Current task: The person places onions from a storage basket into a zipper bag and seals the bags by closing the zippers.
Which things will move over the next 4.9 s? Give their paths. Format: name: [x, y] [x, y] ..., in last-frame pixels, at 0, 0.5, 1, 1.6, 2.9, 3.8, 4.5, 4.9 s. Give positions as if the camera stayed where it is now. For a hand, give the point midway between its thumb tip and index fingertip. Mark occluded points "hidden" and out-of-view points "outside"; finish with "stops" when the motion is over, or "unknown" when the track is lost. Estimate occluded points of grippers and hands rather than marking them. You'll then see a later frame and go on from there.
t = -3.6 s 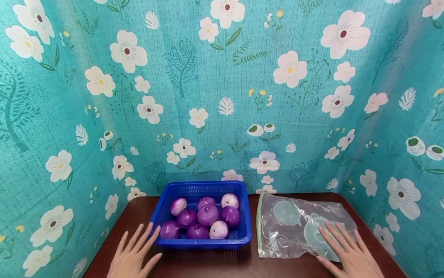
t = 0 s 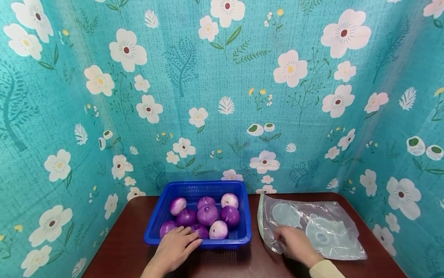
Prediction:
clear zipper bag: [309, 226] [312, 223] [309, 221] [307, 222] [302, 223] [300, 223] [298, 224] [297, 225]
left hand: [204, 242] [204, 242] [204, 242] [211, 237] [255, 211] [254, 216] [258, 216] [259, 218]
right hand: [283, 243] [285, 232] [283, 226] [281, 228] [276, 237] [276, 240] [267, 210] [264, 207]

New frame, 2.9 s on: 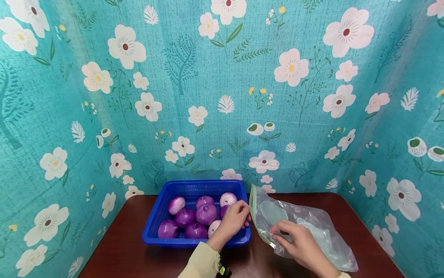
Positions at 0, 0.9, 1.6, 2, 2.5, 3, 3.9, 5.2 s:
clear zipper bag: [301, 224] [300, 224] [298, 225] [296, 226] [291, 225] [283, 220] [270, 208] [271, 210]
left hand: [254, 211] [254, 216] [257, 216] [258, 218] [251, 217] [242, 211] [240, 204] [245, 208]
right hand: [275, 237] [276, 240] [267, 210] [263, 207] [273, 208] [281, 206] [291, 201] [284, 201]

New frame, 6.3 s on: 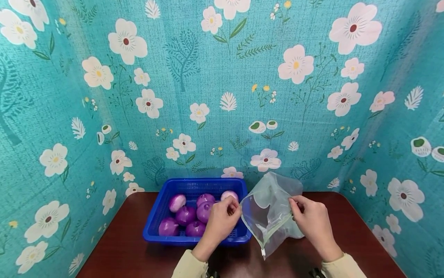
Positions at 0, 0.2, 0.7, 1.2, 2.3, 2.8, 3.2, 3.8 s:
clear zipper bag: [273, 212] [275, 214] [283, 220] [284, 220] [287, 221] stops
purple onion: [205, 212] [205, 212] [205, 212] [205, 212] [209, 211] [210, 211] [209, 210] [218, 202]
left hand: [242, 209] [247, 212] [239, 213] [218, 209] [213, 212] [214, 211] [213, 209] [223, 201]

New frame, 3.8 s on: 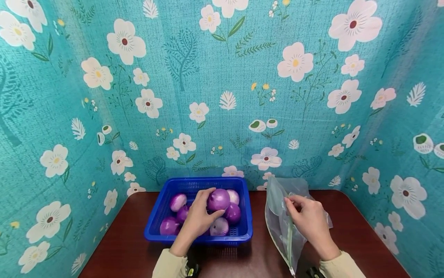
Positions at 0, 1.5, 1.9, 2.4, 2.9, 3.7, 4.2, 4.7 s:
purple onion: [219, 201] [265, 224] [263, 222] [270, 224] [270, 228] stops
left hand: [223, 200] [271, 223] [268, 223] [264, 222] [262, 223] [207, 219] [207, 227] [206, 229]

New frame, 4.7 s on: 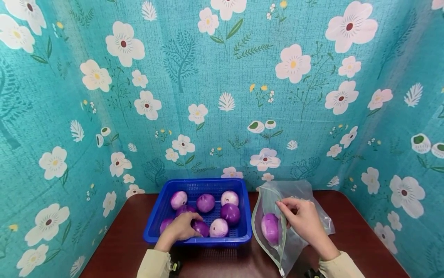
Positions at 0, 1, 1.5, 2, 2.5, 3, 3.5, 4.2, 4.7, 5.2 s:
clear zipper bag: [290, 221] [288, 221] [288, 221] [287, 222] [287, 223] [288, 223] [287, 222] [285, 222] [278, 220] [274, 214]
dark purple onion: [200, 229] [233, 219] [252, 224] [256, 216] [255, 212] [255, 213] [256, 215] [263, 219] [271, 223] [271, 223]
left hand: [206, 230] [239, 219] [259, 225] [263, 218] [260, 215] [263, 218] [262, 218] [255, 218] [250, 211] [245, 205]
right hand: [281, 207] [278, 207] [278, 208] [275, 207] [274, 206] [275, 204] [275, 203] [276, 202] [281, 201] [291, 194]

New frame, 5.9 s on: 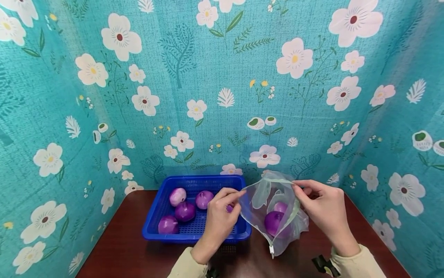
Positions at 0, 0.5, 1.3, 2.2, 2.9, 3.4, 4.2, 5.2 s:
clear zipper bag: [274, 211] [277, 213] [276, 214] [275, 220] stops
left hand: [245, 197] [245, 196] [242, 193] [245, 206] [202, 204] [182, 213] [193, 214] [197, 215]
right hand: [298, 186] [298, 184] [292, 186] [279, 193] stops

